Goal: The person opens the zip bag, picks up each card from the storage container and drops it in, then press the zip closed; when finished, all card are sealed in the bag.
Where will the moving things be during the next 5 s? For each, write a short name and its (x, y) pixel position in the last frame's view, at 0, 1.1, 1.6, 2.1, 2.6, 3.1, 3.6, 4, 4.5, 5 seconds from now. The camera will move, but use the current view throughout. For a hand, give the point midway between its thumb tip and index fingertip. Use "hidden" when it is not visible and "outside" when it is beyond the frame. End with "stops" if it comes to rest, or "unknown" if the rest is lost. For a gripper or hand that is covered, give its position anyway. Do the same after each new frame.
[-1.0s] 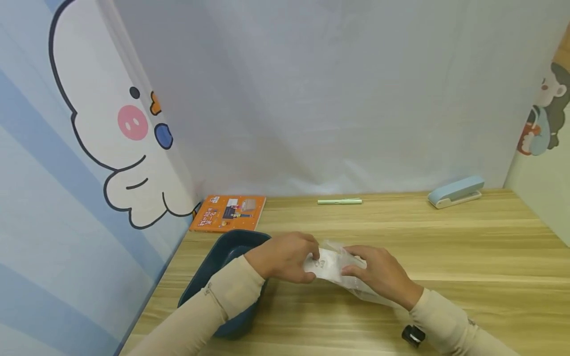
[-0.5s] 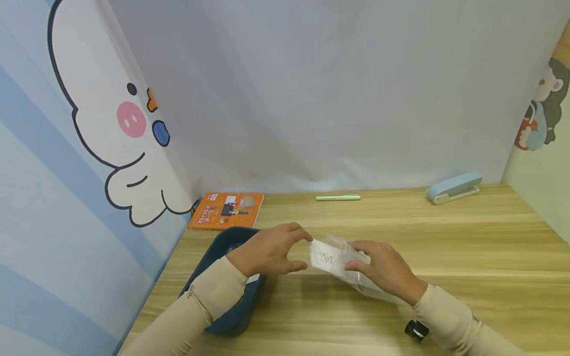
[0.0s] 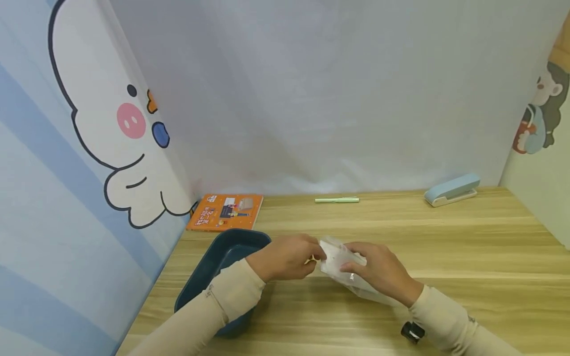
white card with writing: (339, 260) (348, 267) stops
white card with writing: (245, 280) (245, 280) (245, 280) (240, 276) (241, 274) (243, 273) (240, 272) (236, 256) (268, 247) (297, 252)
left hand: (315, 257) (282, 252) (260, 251) (242, 271) (240, 270) (241, 270) (239, 269) (236, 255) (268, 247) (295, 252)

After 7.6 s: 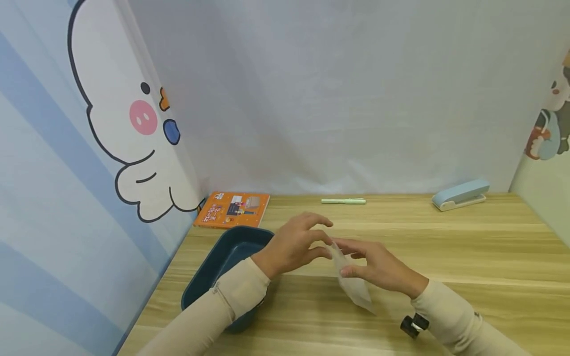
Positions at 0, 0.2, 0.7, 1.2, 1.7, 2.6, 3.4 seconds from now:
translucent zip bag: (352, 275) (352, 277) (345, 249) (346, 259) (345, 258) (339, 258) hidden
left hand: (323, 247) (328, 247) (324, 239) (325, 234) (326, 234) (319, 236) unknown
right hand: (327, 249) (330, 250) (353, 234) (333, 230) (332, 234) (332, 228) unknown

